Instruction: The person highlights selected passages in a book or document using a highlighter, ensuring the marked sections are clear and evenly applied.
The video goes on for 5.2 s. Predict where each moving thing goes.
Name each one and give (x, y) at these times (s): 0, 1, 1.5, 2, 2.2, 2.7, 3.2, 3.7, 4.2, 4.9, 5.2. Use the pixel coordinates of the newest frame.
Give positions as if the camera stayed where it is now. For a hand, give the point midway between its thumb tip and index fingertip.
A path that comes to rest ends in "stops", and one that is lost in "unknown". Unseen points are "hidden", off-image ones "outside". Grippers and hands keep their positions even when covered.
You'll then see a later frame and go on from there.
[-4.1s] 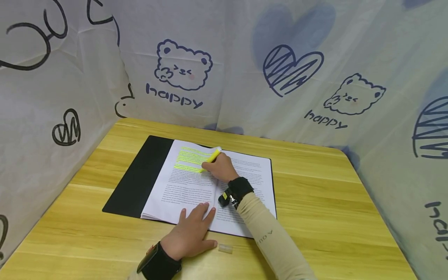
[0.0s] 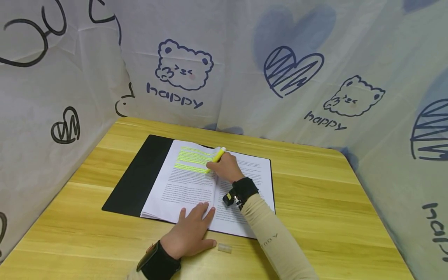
yellow highlighter: (216, 160) (218, 160) (225, 158) (231, 159) (230, 157) (221, 154) (216, 155) (208, 156) (200, 159) (189, 163) (189, 164)
right hand: (211, 164) (214, 164) (220, 162) (224, 158) (223, 157) (214, 152) (214, 151) (206, 151) (195, 156) (186, 161) (186, 163)

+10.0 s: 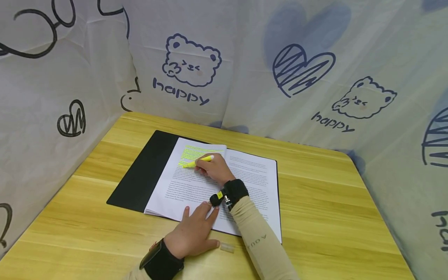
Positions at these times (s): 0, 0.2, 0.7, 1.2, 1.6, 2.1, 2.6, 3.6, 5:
yellow highlighter: (198, 163) (199, 162) (201, 163) (202, 163) (204, 164) (205, 163) (207, 163) (211, 163) (215, 164)
right hand: (196, 162) (197, 162) (198, 162) (200, 163) (202, 163) (203, 163) (205, 163) (209, 164) (213, 164)

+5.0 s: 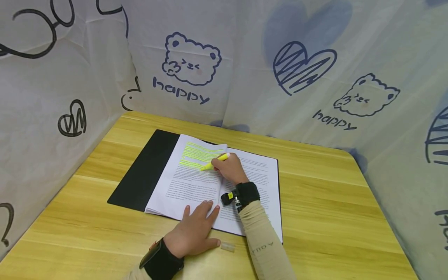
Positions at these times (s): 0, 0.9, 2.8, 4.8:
yellow highlighter: (216, 163) (217, 162) (221, 161) (227, 160)
right hand: (214, 163) (217, 163) (218, 161) (224, 159)

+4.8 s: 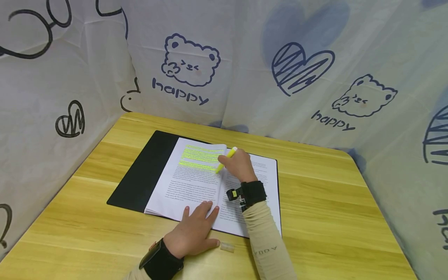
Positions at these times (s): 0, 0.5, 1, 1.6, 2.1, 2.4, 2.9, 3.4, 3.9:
yellow highlighter: (226, 160) (227, 159) (213, 157) (200, 158) (193, 160) stops
right hand: (223, 160) (225, 156) (210, 156) (198, 156) (192, 157) stops

